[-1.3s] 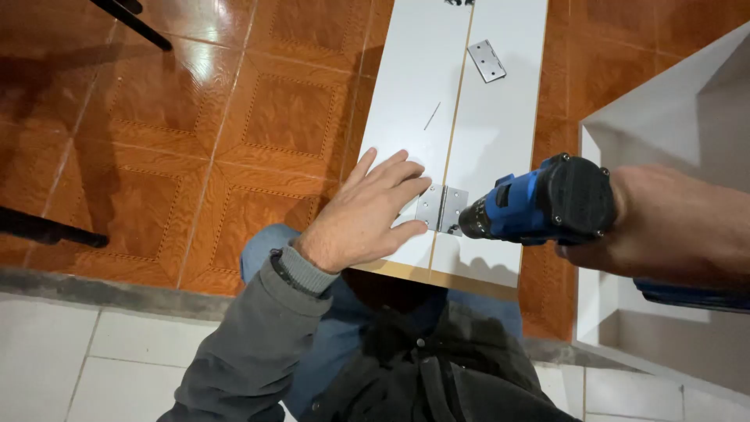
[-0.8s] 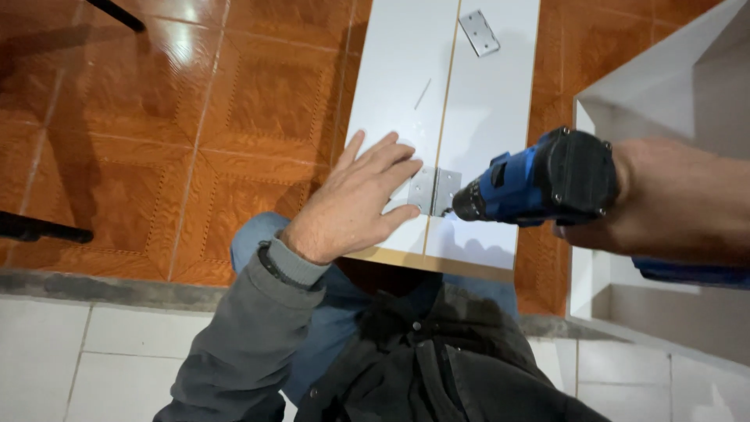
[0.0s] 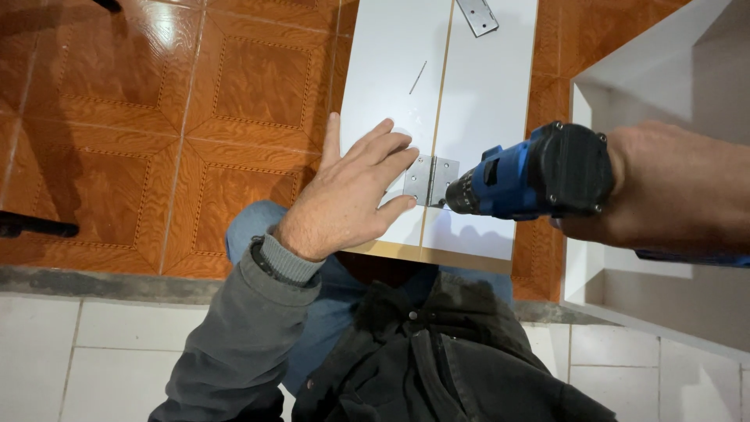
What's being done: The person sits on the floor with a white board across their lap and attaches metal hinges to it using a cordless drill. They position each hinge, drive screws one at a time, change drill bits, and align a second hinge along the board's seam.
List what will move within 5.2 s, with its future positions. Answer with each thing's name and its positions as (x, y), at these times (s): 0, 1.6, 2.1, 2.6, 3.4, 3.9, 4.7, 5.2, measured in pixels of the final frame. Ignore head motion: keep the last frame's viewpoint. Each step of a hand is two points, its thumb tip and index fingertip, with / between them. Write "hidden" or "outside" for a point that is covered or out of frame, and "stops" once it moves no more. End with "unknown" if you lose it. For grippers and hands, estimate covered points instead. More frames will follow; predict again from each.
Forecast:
blue and black cordless drill: (539, 176) hidden hidden (619, 303) (609, 311) (553, 139) (520, 117) (511, 112)
metal screwdriver bit: (444, 202) hidden hidden (456, 219) (457, 234) (435, 159) (427, 155) (427, 154)
small black screw: hidden hidden hidden (472, 180) (465, 215) (438, 158) (426, 155) (427, 149)
left hand: (411, 202)/(409, 153) outside outside (444, 176)/(460, 171) (440, 215)/(456, 217) (415, 167)/(430, 164) (402, 166)/(419, 145) (422, 201)/(423, 155)

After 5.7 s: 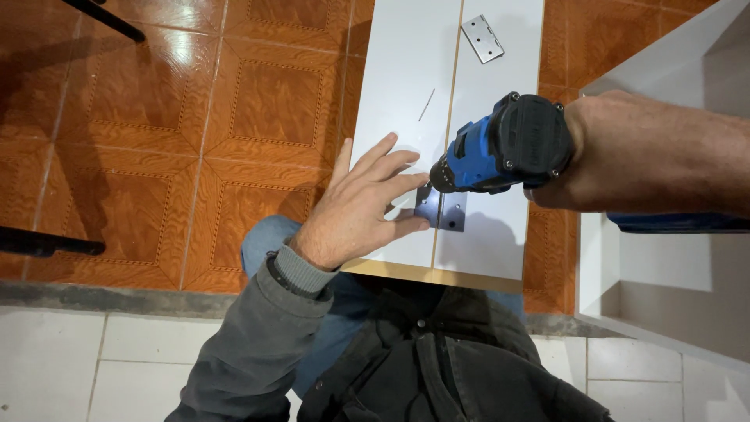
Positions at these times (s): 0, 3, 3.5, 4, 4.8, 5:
blue and black cordless drill: (506, 148) (713, 389) (582, 327) (575, 311) (579, 320) (575, 319)
metal screwdriver bit: (428, 184) hidden (484, 285) (451, 229) (395, 131) hidden
left hand: (425, 229)/(425, 184) (632, 383)/(630, 313) (608, 346)/(593, 327) (558, 305)/(573, 290) (412, 140)/(395, 138) (410, 145)/(393, 147)

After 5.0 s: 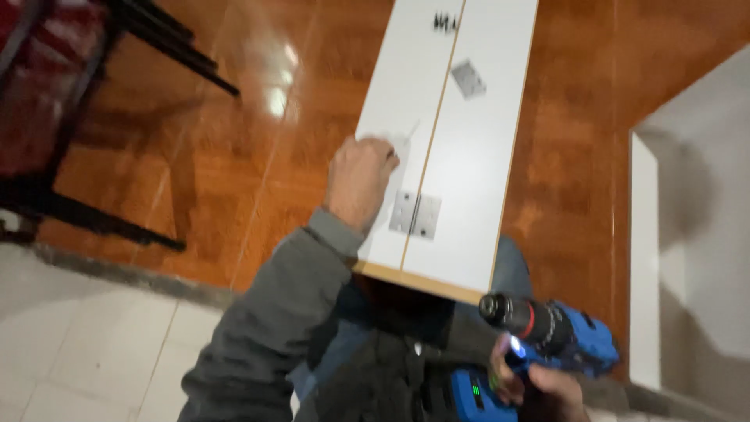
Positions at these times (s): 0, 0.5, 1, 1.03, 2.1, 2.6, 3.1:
blue and black cordless drill: (553, 338) (559, 337) (567, 343) (566, 343) (539, 317) stops
thin twist drill bit: (411, 130) (420, 120) (429, 109) (428, 109) (479, 262) stops
left hand: (397, 163)/(385, 165) (413, 134)/(405, 125) (421, 116)/(419, 115) (425, 120)/(424, 114) (460, 251)/(476, 248) (461, 256)/(475, 251) (460, 258)/(476, 251)
right hand: (543, 375)/(502, 350) (548, 375)/(503, 353) (550, 374)/(507, 334) (546, 375)/(509, 345) (499, 344)/(481, 353) (499, 349)/(480, 332) (502, 350)/(479, 336)

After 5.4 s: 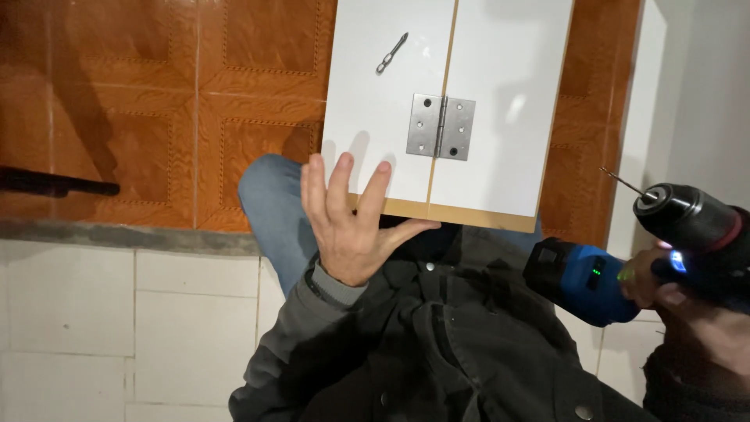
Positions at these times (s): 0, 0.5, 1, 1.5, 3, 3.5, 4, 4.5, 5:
blue and black cordless drill: hidden hidden (654, 171) (594, 81) (573, 52) (576, 48) stops
thin twist drill bit: hidden hidden (494, 142) (468, 112) hidden hidden hidden hidden hidden
left hand: (437, 223)/(382, 166) (419, 223)/(391, 177) (421, 216)/(376, 141) (497, 228)/(460, 177) (514, 133)/(539, 4) (516, 131)/(541, 3) (515, 131)/(540, 6) (514, 131)/(537, 8) (514, 128)/outside

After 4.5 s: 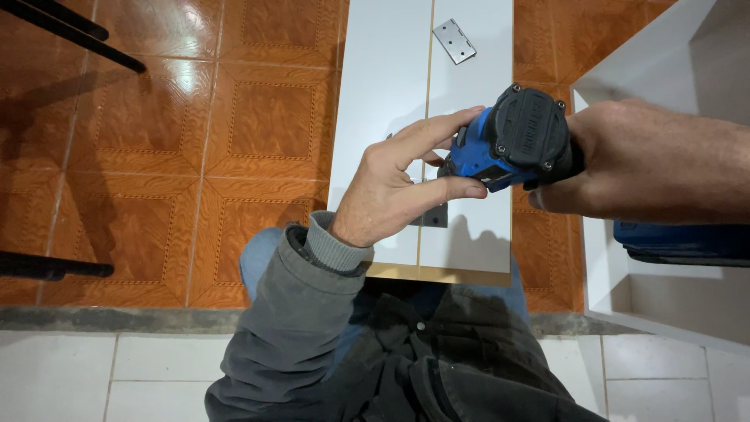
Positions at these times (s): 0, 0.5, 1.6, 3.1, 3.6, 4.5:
blue and black cordless drill: (511, 141) (509, 140) (513, 140) (516, 145) (483, 177) (484, 181)
left hand: (477, 200)/(479, 119) (476, 198)/(478, 114) (477, 197)/(476, 119) (477, 209)/(470, 130) (449, 243)/(436, 165) (447, 244)/(435, 173)
right hand: (545, 198)/(573, 202) (553, 191)/(578, 193) (551, 195)/(579, 196) (557, 206)/(566, 184) (533, 233)/(550, 224) (534, 232)/(547, 223)

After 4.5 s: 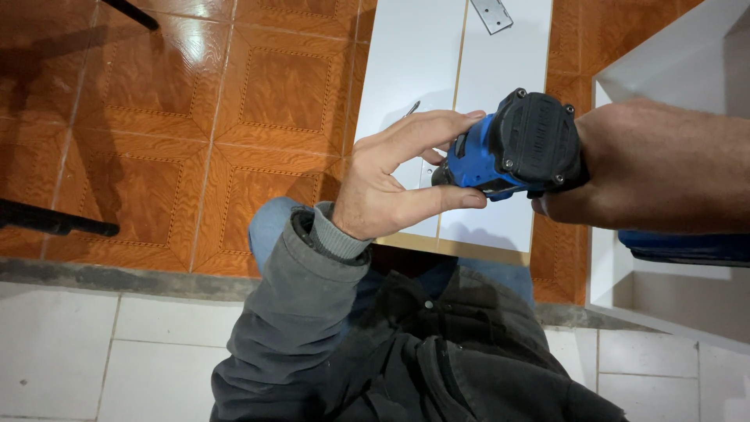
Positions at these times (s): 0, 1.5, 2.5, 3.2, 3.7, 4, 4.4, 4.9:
blue and black cordless drill: (516, 148) (507, 150) (550, 142) stops
left hand: (475, 207)/(471, 131) (468, 208)/(464, 134) (512, 202)/(517, 124) (509, 200)/(513, 126) stops
right hand: (559, 205)/(572, 198) (549, 208)/(566, 199) (592, 203)/(616, 205) (587, 200)/(605, 201) stops

